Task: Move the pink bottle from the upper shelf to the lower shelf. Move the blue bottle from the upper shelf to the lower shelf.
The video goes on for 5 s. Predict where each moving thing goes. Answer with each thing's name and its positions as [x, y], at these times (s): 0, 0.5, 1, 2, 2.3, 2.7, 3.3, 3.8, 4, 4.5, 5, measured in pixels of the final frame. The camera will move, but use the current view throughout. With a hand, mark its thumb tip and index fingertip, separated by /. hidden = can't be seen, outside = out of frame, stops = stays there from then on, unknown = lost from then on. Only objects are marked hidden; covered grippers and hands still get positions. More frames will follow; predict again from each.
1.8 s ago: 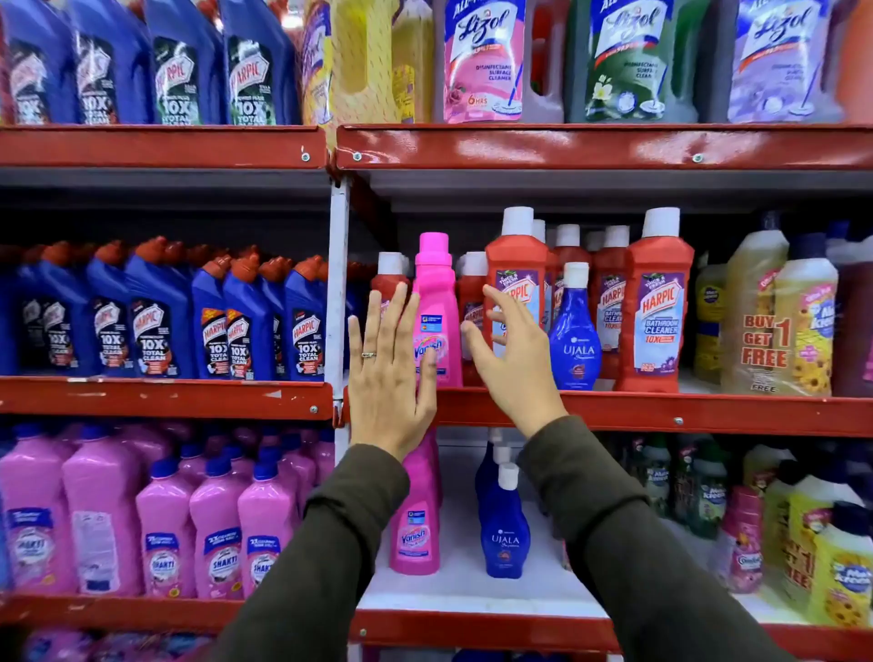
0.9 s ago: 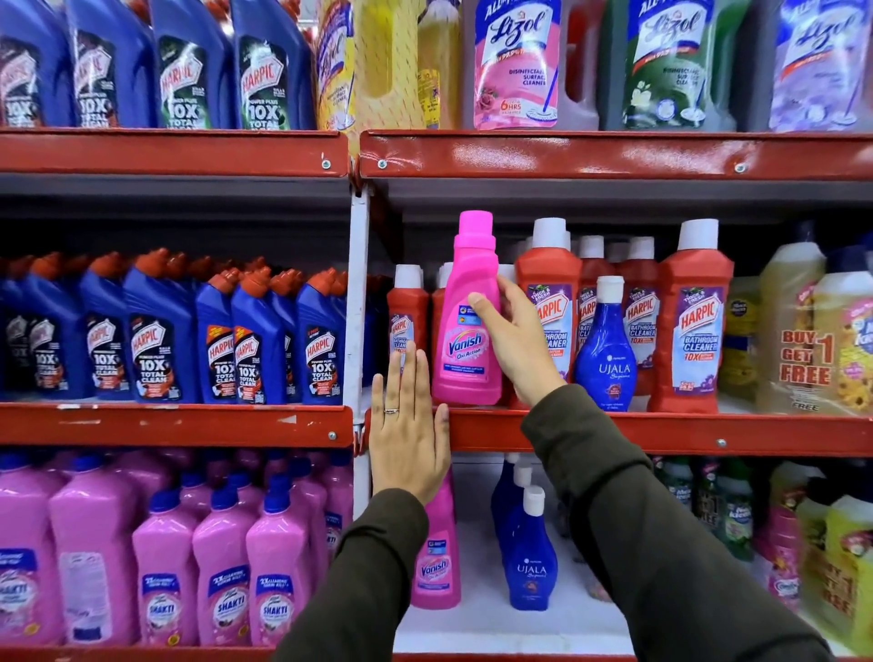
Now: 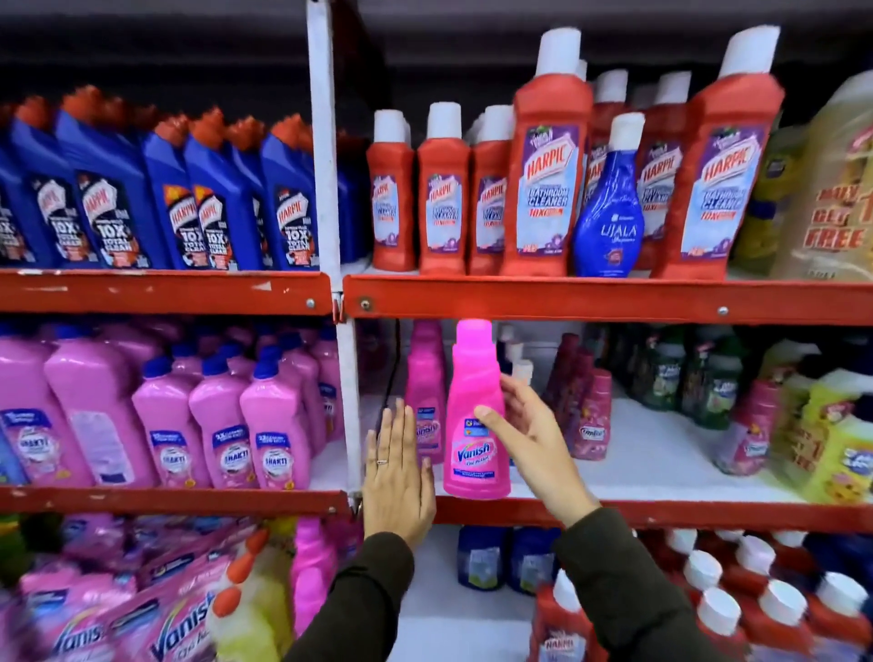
pink Vanish bottle: [476, 414] [434, 417] [423, 424] stops
blue Ujala bottle: [611, 205] [611, 205] [611, 205] [611, 205] [612, 206] [630, 190] [609, 308] [532, 436] [524, 434] [522, 441] [523, 442]
left hand: [422, 463]/[406, 409] [423, 478]/[394, 436] [421, 480]/[396, 436] [526, 284]/[502, 229] [524, 283]/[506, 229] [523, 285]/[507, 228] [499, 388]/[484, 331] [492, 483]/[476, 439] stops
right hand: [482, 413]/[485, 383] [442, 423]/[448, 397] [427, 424]/[434, 400] [613, 220]/[636, 192] [615, 211]/[608, 196] [637, 191]/[640, 167] [616, 308]/[614, 275] [535, 437]/[537, 411] [528, 438]/[532, 411] [527, 446]/[531, 416] [528, 448]/[532, 418]

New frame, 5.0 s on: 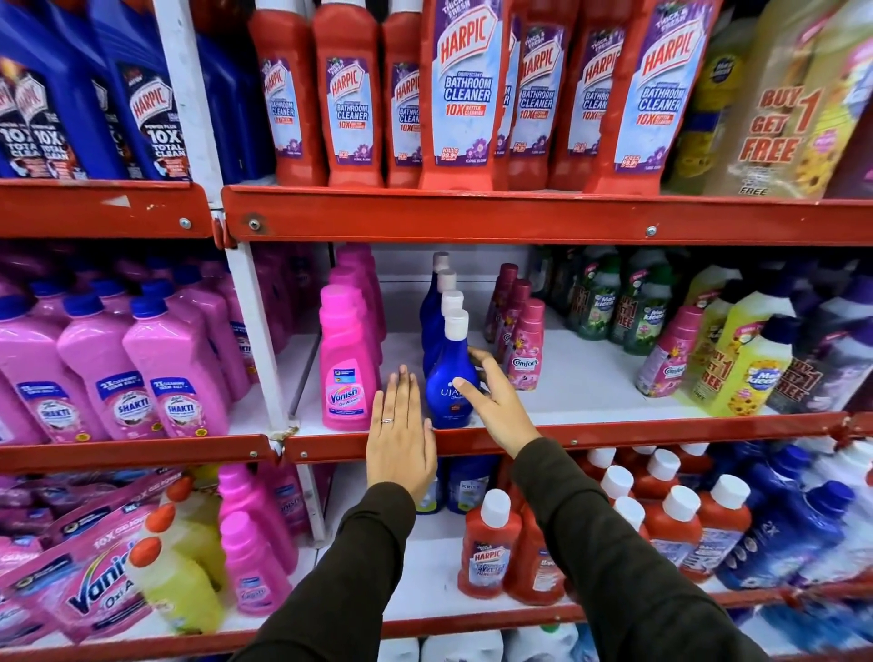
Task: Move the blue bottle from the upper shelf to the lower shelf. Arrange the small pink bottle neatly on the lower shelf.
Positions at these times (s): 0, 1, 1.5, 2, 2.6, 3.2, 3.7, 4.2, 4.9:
small pink Comfort bottle: [668, 351] [668, 351] [632, 345] [537, 369] stops
left hand: [420, 421]/[404, 381] [422, 422]/[407, 380] [422, 422]/[407, 379] [422, 423]/[406, 381] [466, 429]/[452, 375] [538, 378]/[517, 366] [523, 387]/[511, 362] [429, 368]/[444, 374] [311, 392]/[286, 369]
right hand: [456, 381]/[462, 351] [664, 350]/[695, 344] [622, 337]/[653, 331] [521, 358]/[550, 347] [545, 355]/[557, 347] [579, 373]/[547, 375] [604, 384]/[573, 375] [486, 379]/[457, 377] [389, 411]/[395, 381]

